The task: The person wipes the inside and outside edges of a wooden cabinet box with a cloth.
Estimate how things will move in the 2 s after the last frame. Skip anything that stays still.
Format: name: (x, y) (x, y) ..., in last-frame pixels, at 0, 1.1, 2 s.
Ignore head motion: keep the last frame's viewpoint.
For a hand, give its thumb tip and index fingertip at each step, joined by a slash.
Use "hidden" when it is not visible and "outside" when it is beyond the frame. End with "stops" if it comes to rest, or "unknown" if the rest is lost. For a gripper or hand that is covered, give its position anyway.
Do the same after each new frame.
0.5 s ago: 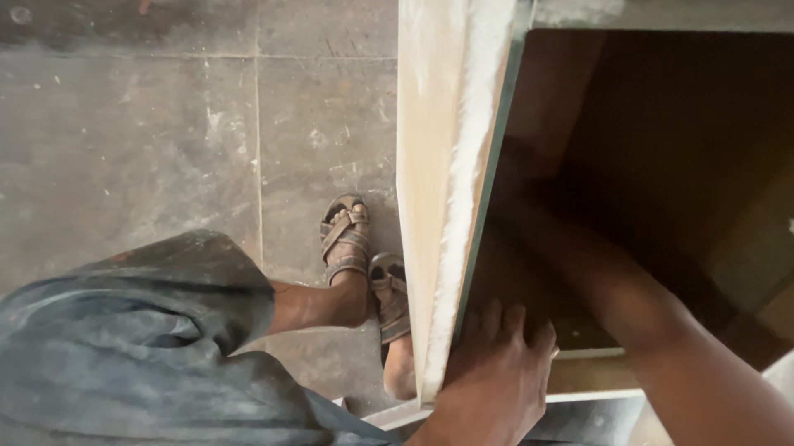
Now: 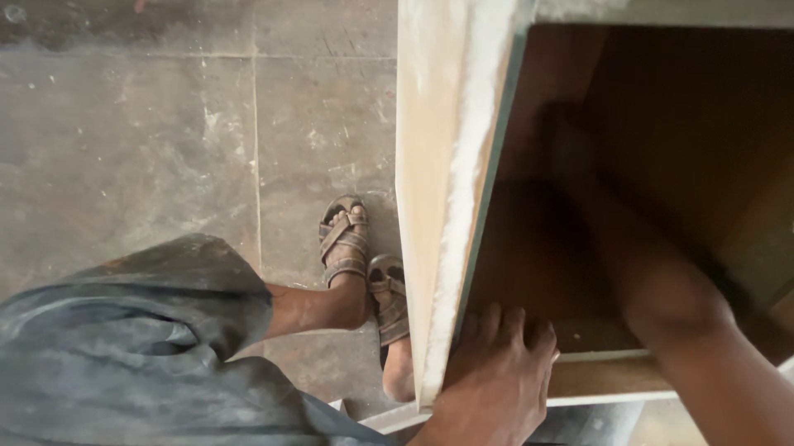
dark wiping cloth: (560, 121) (485, 204) (494, 170)
left hand: (555, 362)/(535, 340) (551, 379)/(540, 340) (563, 380)/(549, 343)
right hand: (529, 136)/(528, 133) (458, 155)/(456, 152) (458, 143)/(452, 144)

